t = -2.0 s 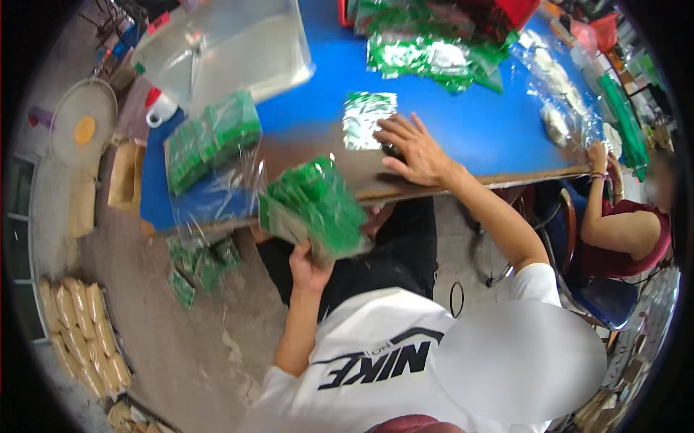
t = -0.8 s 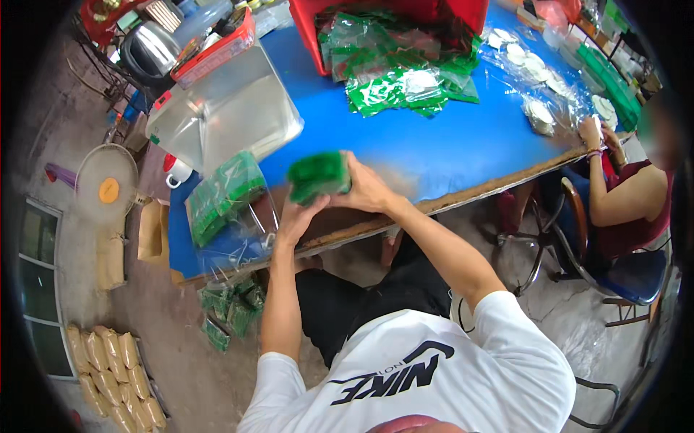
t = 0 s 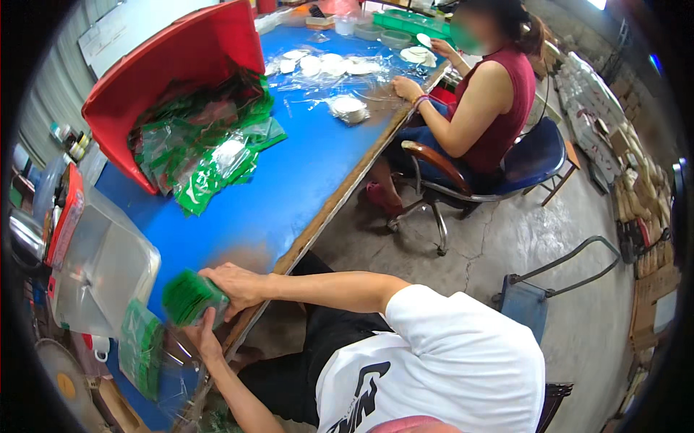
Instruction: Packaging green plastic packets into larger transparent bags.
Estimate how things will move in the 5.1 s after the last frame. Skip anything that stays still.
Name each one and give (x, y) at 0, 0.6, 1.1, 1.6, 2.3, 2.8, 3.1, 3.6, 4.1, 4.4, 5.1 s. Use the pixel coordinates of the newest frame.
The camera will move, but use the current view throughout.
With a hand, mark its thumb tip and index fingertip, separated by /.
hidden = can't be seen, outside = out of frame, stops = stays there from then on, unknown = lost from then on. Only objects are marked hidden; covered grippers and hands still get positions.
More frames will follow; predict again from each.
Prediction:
stack of green packets: (194, 299) (191, 293) (200, 301) (244, 336) (238, 360) (209, 271) (207, 283) (211, 268) (222, 307) (196, 319) (170, 316)
transparent bag of green packets: (150, 352) (150, 352) (150, 352) (150, 352) (150, 352) (145, 349) (142, 350) (149, 339) (153, 348) (152, 355) (173, 353)
left hand: (210, 309)/(186, 296) (208, 300)/(189, 292) (227, 312)/(215, 302) (255, 360)/(225, 329) (227, 374)/(195, 346) (172, 358)/(145, 345) (155, 381)/(143, 373) (156, 374)/(151, 369) (174, 346)/(168, 344) (171, 347)/(166, 346) (189, 311)/(180, 308)
right hand: (228, 318)/(198, 277) (226, 312)/(200, 274) (234, 316)/(213, 282) (251, 316)/(256, 372) (258, 369)/(222, 314) (223, 289)/(209, 245) (227, 296)/(202, 261) (229, 283)/(208, 246) (224, 303)/(212, 275) (192, 316)/(194, 306) (169, 306)/(176, 317)

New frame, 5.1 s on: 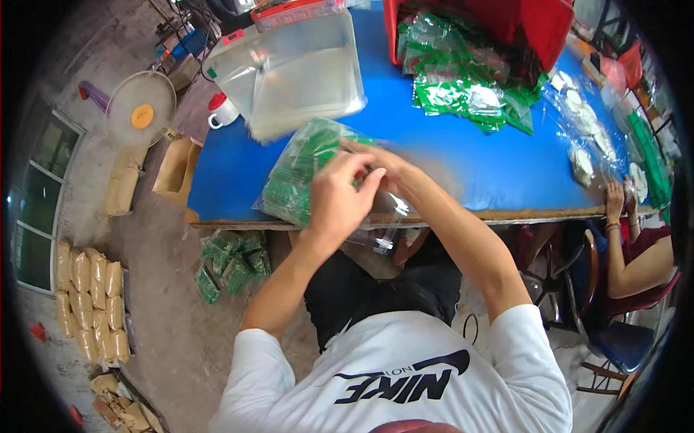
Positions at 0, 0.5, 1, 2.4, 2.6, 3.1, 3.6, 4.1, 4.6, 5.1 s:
transparent bag of green packets: (309, 176) (317, 177) (338, 175) (345, 182) (348, 178) (345, 181) (346, 178) (355, 177) (358, 173) (375, 161)
left hand: (373, 165)/(368, 156) (268, 151)/(289, 146) (281, 147)/(310, 142) (132, 62)/(129, 69) (246, 104)/(240, 98) (340, 144)/(332, 127) (342, 144)/(334, 127) (346, 152)/(342, 123) (352, 144)/(364, 106) (396, 176)/(400, 137)
right hand: (344, 143)/(336, 157) (341, 142)/(366, 144) (360, 166)/(385, 131) (374, 179)/(378, 185) (378, 169)/(381, 179) (383, 147)/(387, 147) (388, 171)/(386, 140) (392, 162)/(389, 138) (612, 336)/(610, 339) unknown

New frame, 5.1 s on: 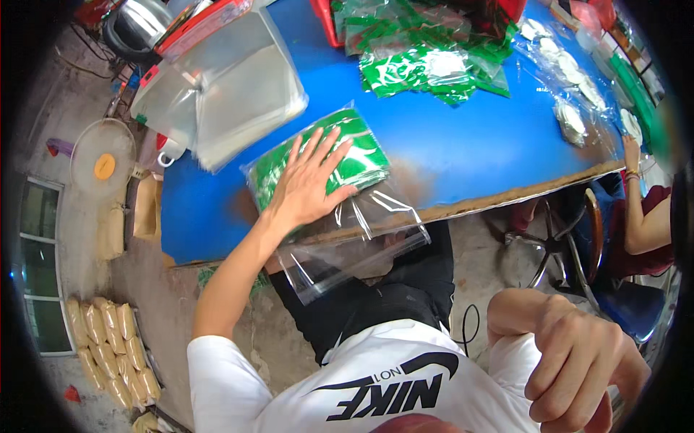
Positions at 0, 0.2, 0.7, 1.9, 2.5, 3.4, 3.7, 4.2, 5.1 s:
left hand: (350, 184)/(345, 139) (352, 176)/(347, 132) (355, 168)/(339, 128) unknown

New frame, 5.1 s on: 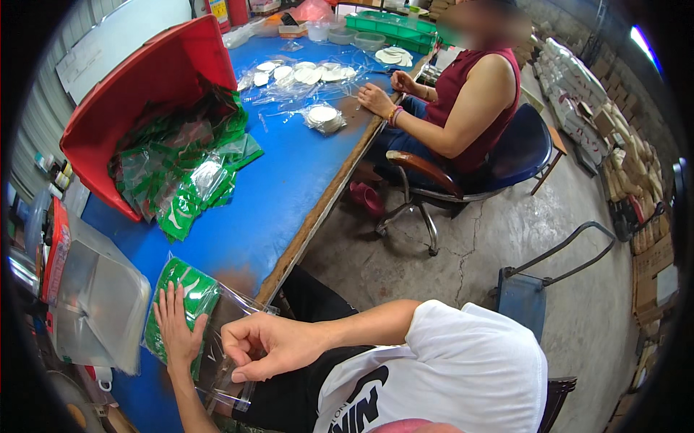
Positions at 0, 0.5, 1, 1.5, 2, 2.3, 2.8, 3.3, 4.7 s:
right hand: (236, 378)/(249, 362) (238, 381)/(246, 369) (236, 380)/(243, 370) (236, 386)/(246, 394) (272, 381)/(273, 375) (239, 387)/(232, 384) (244, 399)/(232, 397) (243, 409)/(235, 406) (265, 287)/(251, 289)

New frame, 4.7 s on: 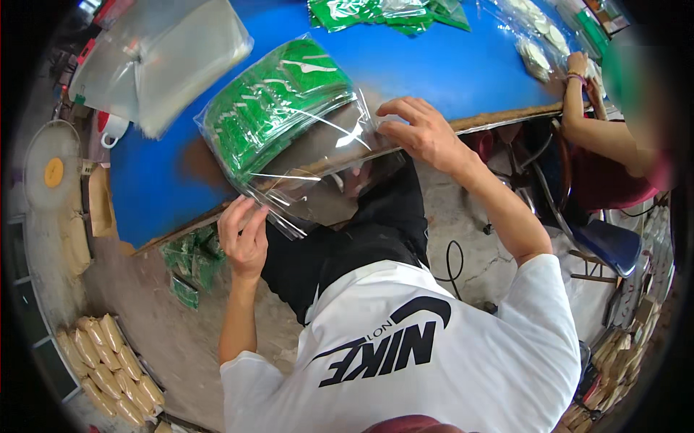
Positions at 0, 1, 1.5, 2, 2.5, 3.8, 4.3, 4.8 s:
transparent bag of green packets: (280, 117) (269, 92) (270, 102) (293, 141) (292, 141) (307, 168) (297, 235) (200, 318)
left hand: (260, 212)/(264, 208) (132, 117)/(137, 113) (144, 135)/(157, 131) (207, 174)/(216, 193) (198, 177)/(204, 189) (233, 210)/(242, 198) (222, 245)/(247, 215) (213, 316)/(211, 304)
right hand: (397, 136)/(385, 127) outside (347, 4)/(348, 27) (361, 105)/(369, 131) (373, 108)/(384, 116) (308, 123)/(335, 97) (268, 215)/(272, 184) (295, 218)/(302, 212)

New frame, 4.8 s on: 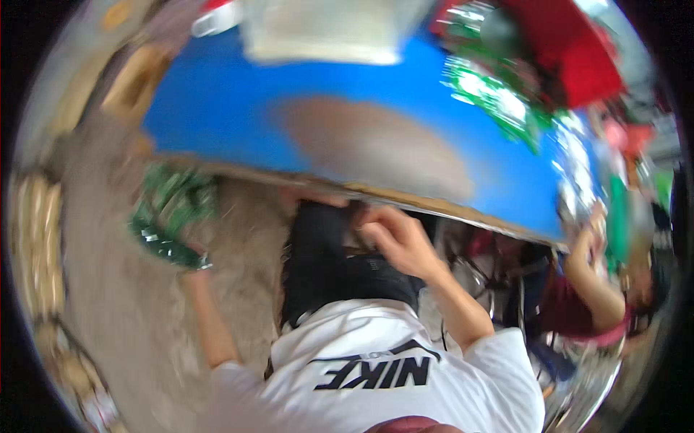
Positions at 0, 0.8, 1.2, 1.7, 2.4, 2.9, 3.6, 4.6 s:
pile of loose green packets: (493, 100) (493, 100) (493, 100) (466, 105) (462, 120) stops
green and clear packet: hidden hidden hidden hidden (433, 162) (373, 190) (324, 177) (289, 197)
green and clear packet: hidden hidden hidden hidden hidden hidden (361, 188) (306, 184)
green and clear packet: hidden hidden hidden hidden hidden hidden (412, 146) (384, 148)
left hand: (180, 251)/(186, 239) (260, 138)/(276, 133) (284, 133)/(283, 126) (293, 131)/(290, 129) (348, 203)/(348, 204) (362, 202)/(364, 194) (349, 211)/(346, 195) (306, 215)/(291, 187)

